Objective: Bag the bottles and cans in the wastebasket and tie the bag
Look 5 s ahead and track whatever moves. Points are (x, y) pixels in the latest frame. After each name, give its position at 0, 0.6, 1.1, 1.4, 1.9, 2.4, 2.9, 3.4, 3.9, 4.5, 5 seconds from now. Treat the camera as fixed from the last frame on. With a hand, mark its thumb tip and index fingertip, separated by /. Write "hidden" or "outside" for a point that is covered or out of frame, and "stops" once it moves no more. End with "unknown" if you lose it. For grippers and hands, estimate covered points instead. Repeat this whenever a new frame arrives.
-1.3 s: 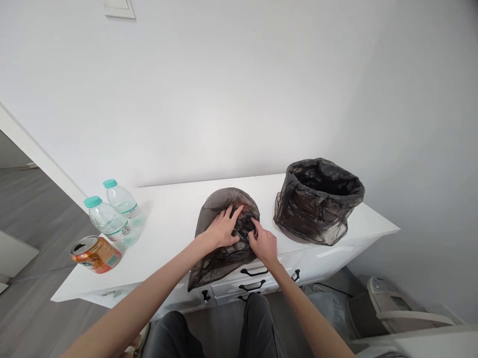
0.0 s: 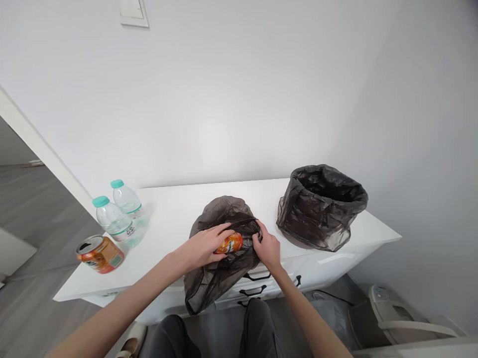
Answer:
loose black plastic bag: (222, 249) (221, 250) (220, 251) (221, 251) (220, 251) (226, 270) (217, 274) (204, 272) (205, 252) (210, 255) (213, 258)
orange soda can: (229, 244) (176, 207) (158, 216) (149, 220) (145, 221) stops
left hand: (224, 255)/(236, 233) (177, 213)/(181, 200) unknown
right hand: (258, 234)/(257, 221) (258, 235)/(256, 223) (258, 235)/(255, 225) (257, 234)/(254, 225) (257, 235)/(254, 226) (248, 260)/(253, 244) (236, 247)/(244, 238) (233, 241)/(239, 237) (223, 230)/(234, 203) (221, 255)/(224, 237) (222, 243)/(227, 224)

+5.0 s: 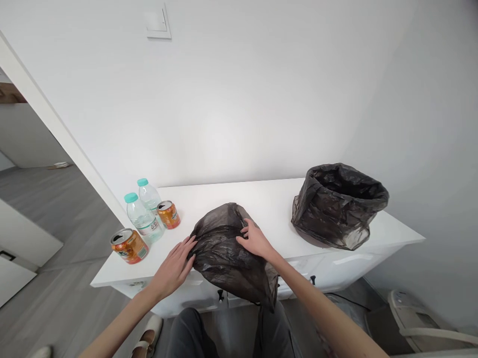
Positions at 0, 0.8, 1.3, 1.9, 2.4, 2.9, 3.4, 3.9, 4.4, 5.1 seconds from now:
loose black plastic bag: (230, 252) (224, 249) (227, 249) (227, 241) (228, 248) (237, 244) (223, 234) (231, 247) (237, 238) (235, 241)
left hand: (194, 259)/(199, 242) (189, 256)/(195, 240) (189, 257)/(196, 241) (186, 263)/(196, 244) (181, 274)/(183, 270) (198, 261)/(201, 244) (190, 276)/(197, 251) (198, 289)/(215, 274) (227, 274)/(234, 248) (242, 260)/(242, 238)
right hand: (238, 238)/(242, 220) (236, 200)/(227, 204) unknown

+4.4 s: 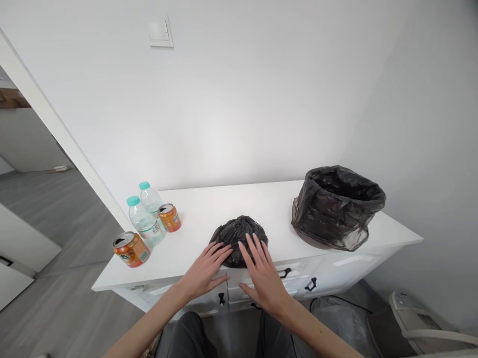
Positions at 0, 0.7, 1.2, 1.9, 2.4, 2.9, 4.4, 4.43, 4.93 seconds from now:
loose black plastic bag: (239, 240) (237, 243) (237, 240) (237, 239) (255, 215) (270, 205) (281, 205) stops
left hand: (230, 276)/(236, 250) (244, 262)/(243, 240) (235, 255)/(236, 234) (209, 245)/(209, 230) (208, 244)/(208, 231) (210, 239)/(210, 227) (212, 246)/(213, 232) (212, 246)/(212, 233) unknown
right hand: (242, 273)/(241, 241) (246, 236)/(243, 231) (241, 242)/(238, 230) (232, 256)/(231, 238) (246, 227)/(251, 215) (272, 208)/(274, 199) (269, 214)/(275, 206) stops

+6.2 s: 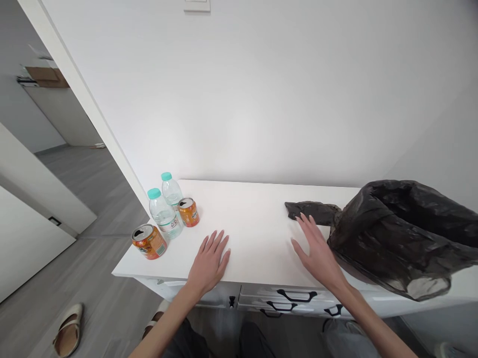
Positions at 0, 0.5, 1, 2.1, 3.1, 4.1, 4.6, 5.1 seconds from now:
brown wastebasket: (397, 243) (397, 243) (392, 244) hidden (262, 224) (259, 222) stops
black bin liner bag: (405, 235) (405, 235) (398, 236) hidden (263, 214) (260, 213) stops
clear bottle with teal cap: (173, 192) (173, 192) (173, 192) (173, 192) (173, 192) (174, 191) (192, 155) (207, 171)
left hand: (229, 254)/(230, 237) (228, 254)/(230, 237) (228, 255)/(230, 238) (228, 256)/(229, 240) (227, 255)/(230, 239) (176, 182)/(166, 180) (189, 153)/(182, 145) unknown

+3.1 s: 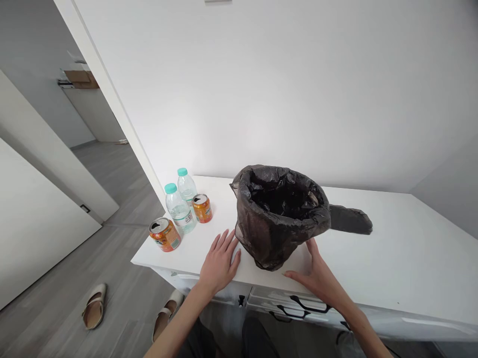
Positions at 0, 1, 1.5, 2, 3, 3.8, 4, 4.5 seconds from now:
clear bottle with teal cap: (187, 187) (189, 185) (208, 149) (222, 165) (262, 208) (262, 208) (262, 208) hidden
clear bottle with teal cap: (179, 208) (179, 208) (179, 208) (179, 208) (179, 208) (194, 143) (299, 182) (290, 209)
left hand: (240, 253)/(242, 236) (191, 176)/(181, 174) (205, 146)/(198, 138) unknown
right hand: (285, 262)/(304, 227) (309, 255)/(313, 236) (308, 255)/(312, 237) stops

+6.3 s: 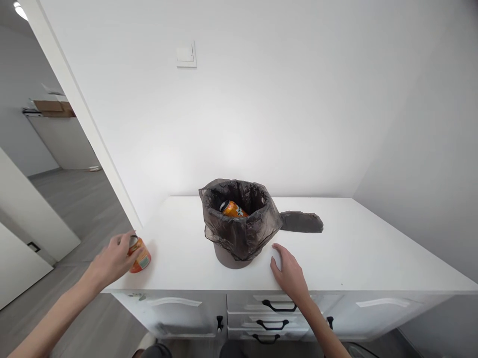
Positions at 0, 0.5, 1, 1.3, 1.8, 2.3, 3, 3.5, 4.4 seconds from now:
orange soda can: (137, 255) (152, 210) (231, 191) (242, 197) (241, 208) stops
left hand: (144, 239)/(138, 231) (157, 215)/(133, 193) (235, 191)/(221, 159) (250, 196)/(241, 174) (179, 212)/(167, 198) (190, 246)/(184, 235) (190, 245)/(189, 234) (206, 178)/(210, 191) (174, 184)/(176, 181)
right hand: (275, 259)/(273, 245) (276, 259)/(274, 246) (276, 258)/(274, 245) (276, 257)/(273, 246) (277, 258)/(274, 246) (278, 257)/(275, 243) (278, 246)/(274, 239) (284, 198)/(284, 201) (324, 209)/(320, 207)

